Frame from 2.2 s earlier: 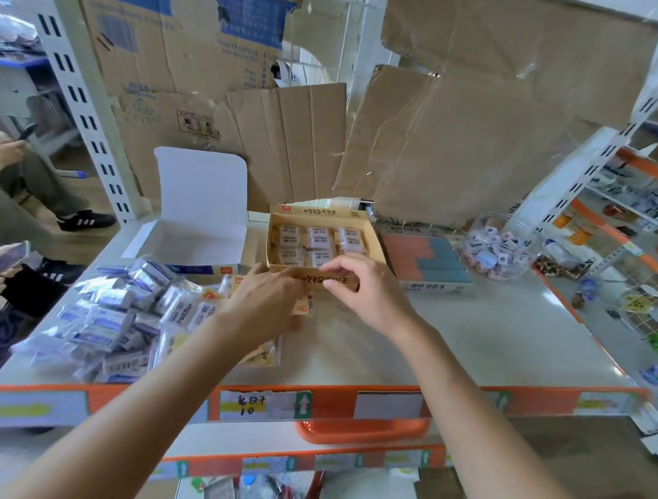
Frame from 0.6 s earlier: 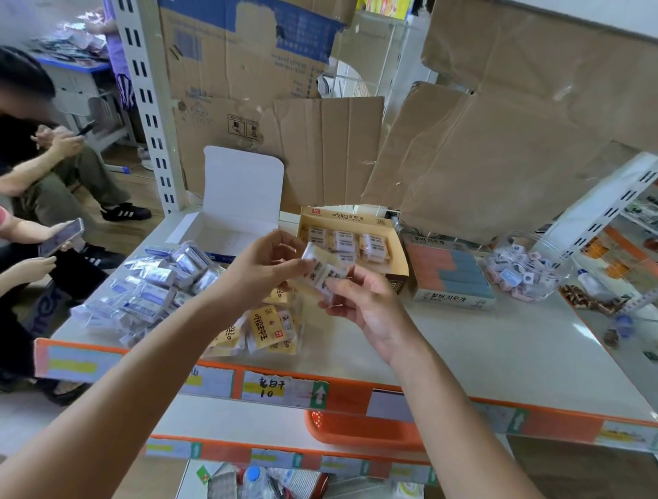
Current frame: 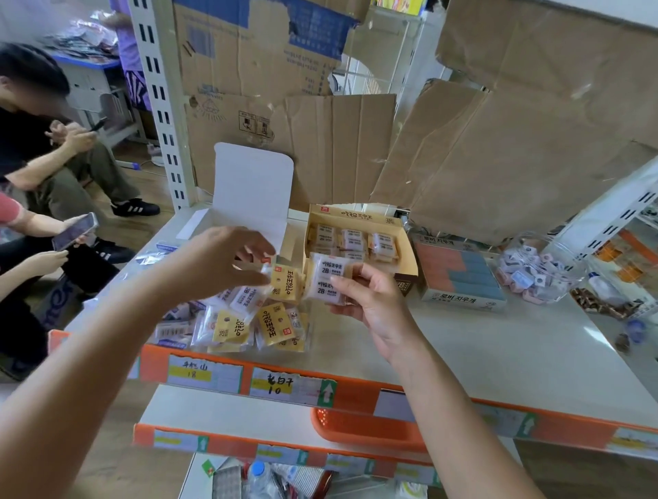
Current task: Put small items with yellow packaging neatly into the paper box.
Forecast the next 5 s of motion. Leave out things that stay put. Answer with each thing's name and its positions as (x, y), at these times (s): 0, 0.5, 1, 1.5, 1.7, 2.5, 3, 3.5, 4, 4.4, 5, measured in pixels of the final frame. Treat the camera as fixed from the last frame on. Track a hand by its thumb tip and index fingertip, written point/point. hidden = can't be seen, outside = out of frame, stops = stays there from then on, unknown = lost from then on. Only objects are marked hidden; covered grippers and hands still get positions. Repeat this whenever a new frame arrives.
yellow-backed eraser packet: (328, 279) (309, 282) (318, 278) (342, 253) (345, 256) (382, 241) (385, 253) (383, 262) (376, 263) (382, 263) (393, 263)
yellow-backed eraser packet: (245, 299) (242, 289) (254, 279) (309, 240) (329, 243) (380, 231) (383, 251) (381, 258) hidden hidden hidden
left hand: (272, 279)/(281, 252) (256, 305)/(270, 279) (269, 293)/(290, 257) (308, 238)/(318, 226) (321, 244)/(334, 234) (372, 221)/(369, 223) (356, 255)/(371, 261) (356, 254)/(368, 261) (349, 247)/(364, 252) (311, 276)/(321, 263) (293, 285)/(316, 260)
right hand: (329, 279)/(329, 271) (309, 283)/(312, 275) (319, 279)/(321, 269) (347, 259)/(339, 249) (346, 256)/(350, 250) (377, 240)/(378, 234) (382, 250)/(382, 242) (382, 255)/(383, 248) (371, 256)/(378, 249) (336, 253)/(332, 246) (330, 270)/(328, 257)

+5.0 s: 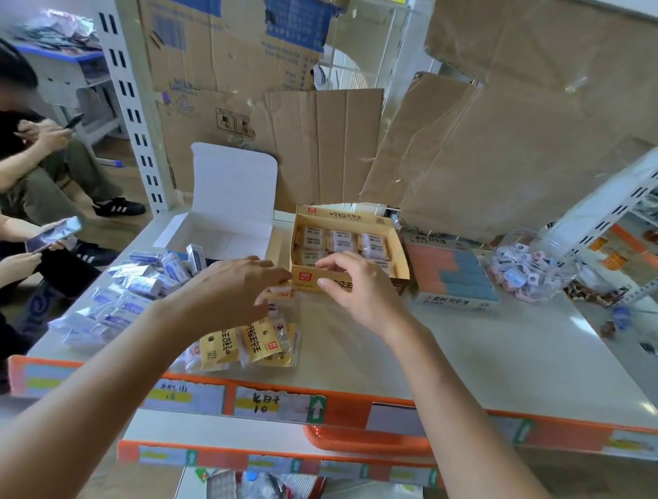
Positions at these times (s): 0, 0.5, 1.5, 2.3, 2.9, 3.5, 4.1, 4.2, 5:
yellow-backed eraser packet: (278, 295) (267, 253) (306, 270) (348, 252) (329, 238) (350, 239) (333, 238) (333, 235) (318, 228)
yellow-backed eraser packet: (267, 298) (250, 258) (267, 239) (318, 276) (318, 258) (308, 244) (319, 244) (319, 241) (314, 236)
left hand: (279, 294)/(302, 267) (259, 258)/(271, 243) (256, 235)/(265, 229) (334, 272)/(333, 280) (323, 248)/(319, 252) (303, 242)/(305, 226) (325, 225)/(327, 218) (324, 223)/(326, 216) (305, 232)/(312, 222)
right hand: (318, 277)/(315, 264) (307, 270)/(305, 251) (324, 254)/(329, 255) (353, 232)/(363, 225) (333, 244)/(338, 220) (357, 238)/(359, 236) (335, 230)/(336, 224) (335, 229)/(332, 226) (319, 222)/(328, 233)

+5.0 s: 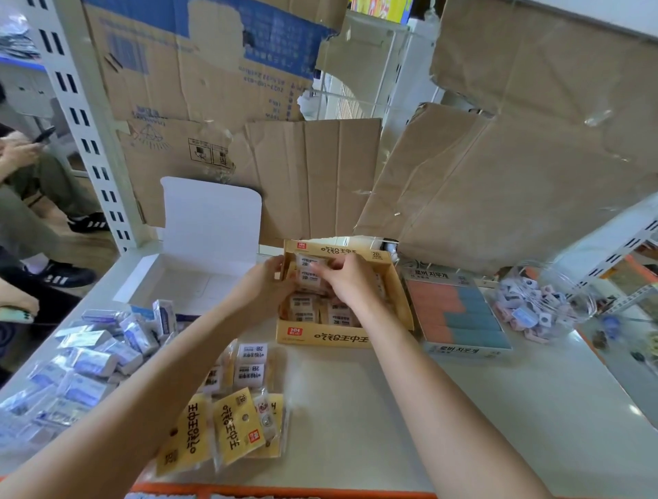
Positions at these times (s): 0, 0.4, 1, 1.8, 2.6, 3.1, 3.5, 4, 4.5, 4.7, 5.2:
yellow-backed eraser packet: (242, 423) (242, 423) (242, 423) (246, 398) (321, 344) (324, 369) (343, 358) (359, 350) (318, 331) (319, 319) (321, 292)
yellow-backed eraser packet: (270, 434) (270, 434) (270, 434) (270, 434) (270, 434) (270, 434) (267, 426) (287, 374) (302, 341) (305, 326) (315, 299)
left hand: (294, 276)/(301, 261) (290, 278)/(300, 254) (287, 285)/(298, 266) (271, 419)/(292, 366) (299, 371)/(308, 341) (298, 354)/(297, 346) (273, 438)/(302, 390) (283, 363)/(285, 354) (317, 333)/(318, 315) (321, 320)/(321, 306) (287, 274)/(283, 256)
right hand: (310, 260)/(319, 271) (310, 269)/(314, 265) (319, 282)/(323, 266) (324, 340)/(319, 322) (324, 362)/(328, 354) (326, 367)/(321, 361) (344, 357)/(339, 350) (360, 347)/(356, 342) (320, 328)/(334, 308) (326, 310)/(325, 305) (320, 282)/(321, 288)

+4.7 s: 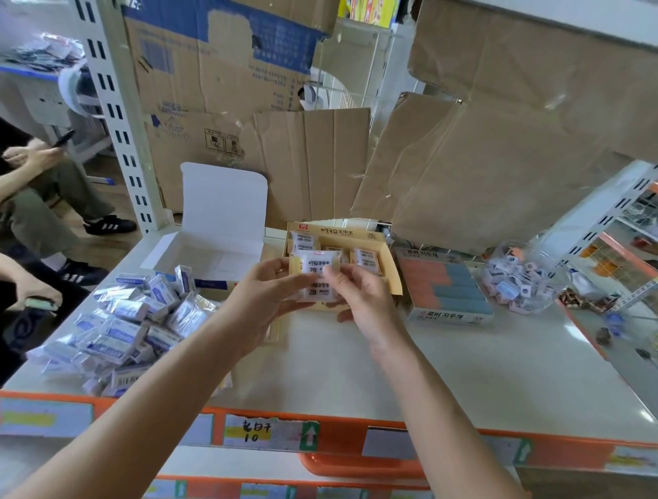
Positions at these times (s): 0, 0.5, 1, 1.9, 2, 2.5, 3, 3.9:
yellow-backed eraser packet: (317, 276) (320, 262) (309, 273) stops
yellow-backed eraser packet: (304, 278) (314, 264) (304, 274) hidden hidden hidden hidden hidden
yellow-backed eraser packet: (259, 321) (259, 321) (259, 321) (259, 321) (259, 321) (265, 325) (300, 310) (268, 317)
yellow-backed eraser packet: (204, 372) (204, 372) (204, 372) (204, 372) (204, 372) (204, 372) (207, 364) (211, 351)
left hand: (318, 274)/(318, 266) (290, 244)/(287, 230) (288, 261)/(303, 249) (274, 295)/(286, 277) (275, 321)/(285, 295) (283, 339)/(283, 295) (322, 328)/(310, 278) (234, 367)/(241, 318)
right hand: (322, 267)/(322, 266) (319, 252)/(320, 259) (306, 262)/(312, 275) (312, 287)/(317, 261) (314, 294)/(318, 268) (325, 307)/(324, 283) (307, 314)/(302, 315) (271, 320)/(266, 317)

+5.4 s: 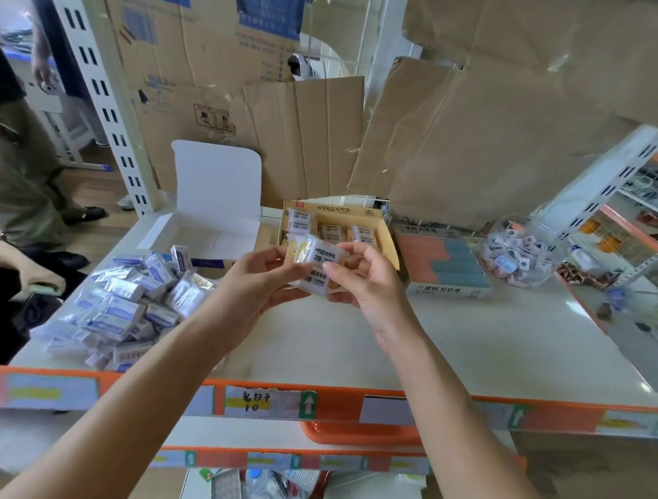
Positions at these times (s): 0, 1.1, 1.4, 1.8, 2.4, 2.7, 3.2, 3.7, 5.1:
yellow-backed eraser packet: (320, 264) (333, 230) stops
yellow-backed eraser packet: (304, 259) (328, 232) (329, 231) (329, 230) hidden hidden hidden hidden hidden
yellow-backed eraser packet: hidden hidden hidden (230, 306) (227, 298) (232, 291) (280, 275) (267, 278) (274, 296)
left hand: (309, 266)/(312, 258) (310, 243)/(309, 212) (314, 238)/(313, 211) (302, 231)/(304, 207) (250, 307)/(257, 257) (257, 296)/(262, 249) (301, 298)/(301, 244) (263, 274)/(260, 267) (265, 319)/(278, 232)
right hand: (324, 262)/(332, 245) (333, 218)/(339, 220) (337, 217)/(348, 221) (340, 229)/(350, 216) (313, 260)/(313, 243) (316, 262)/(313, 248) (290, 277)/(284, 263) (282, 262)/(283, 247) (283, 282)/(272, 274)

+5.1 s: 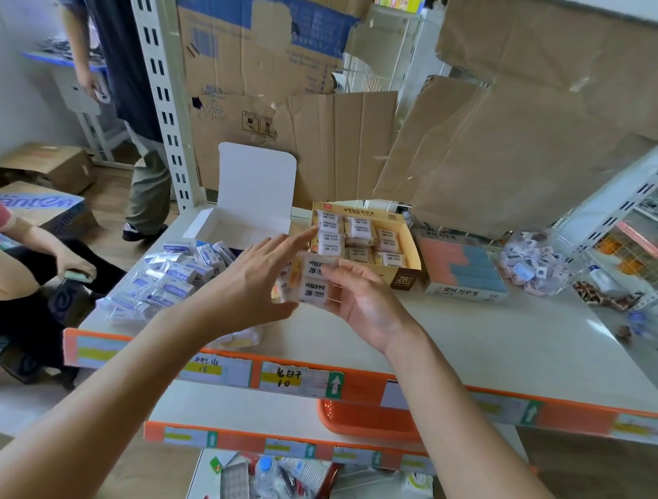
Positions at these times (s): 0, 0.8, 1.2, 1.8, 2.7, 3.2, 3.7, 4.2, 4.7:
yellow-backed eraser packet: (315, 280) (345, 258) (380, 234) (369, 247) (359, 246) stops
yellow-backed eraser packet: (288, 282) (327, 259) (371, 241) (362, 255) hidden hidden hidden hidden hidden
yellow-backed eraser packet: hidden hidden hidden hidden (241, 289) (245, 287) (289, 272) (321, 273) (336, 264)
yellow-backed eraser packet: hidden hidden hidden hidden hidden hidden hidden (261, 284) (284, 272)
left hand: (299, 304)/(318, 225) (335, 285)/(341, 233) (342, 252)/(346, 220) (339, 240)/(347, 226) (280, 267)/(291, 244) (243, 305)/(274, 269) (303, 290)/(316, 246) (281, 297)/(289, 262) (298, 288)/(304, 250)
right hand: (320, 270)/(309, 263) (346, 247)/(350, 236) (380, 226)/(385, 225) (369, 243)/(376, 245) (337, 264)/(340, 241) (324, 271)/(324, 254) (295, 274)/(295, 266) (319, 276)/(316, 264) (336, 267)/(333, 256)

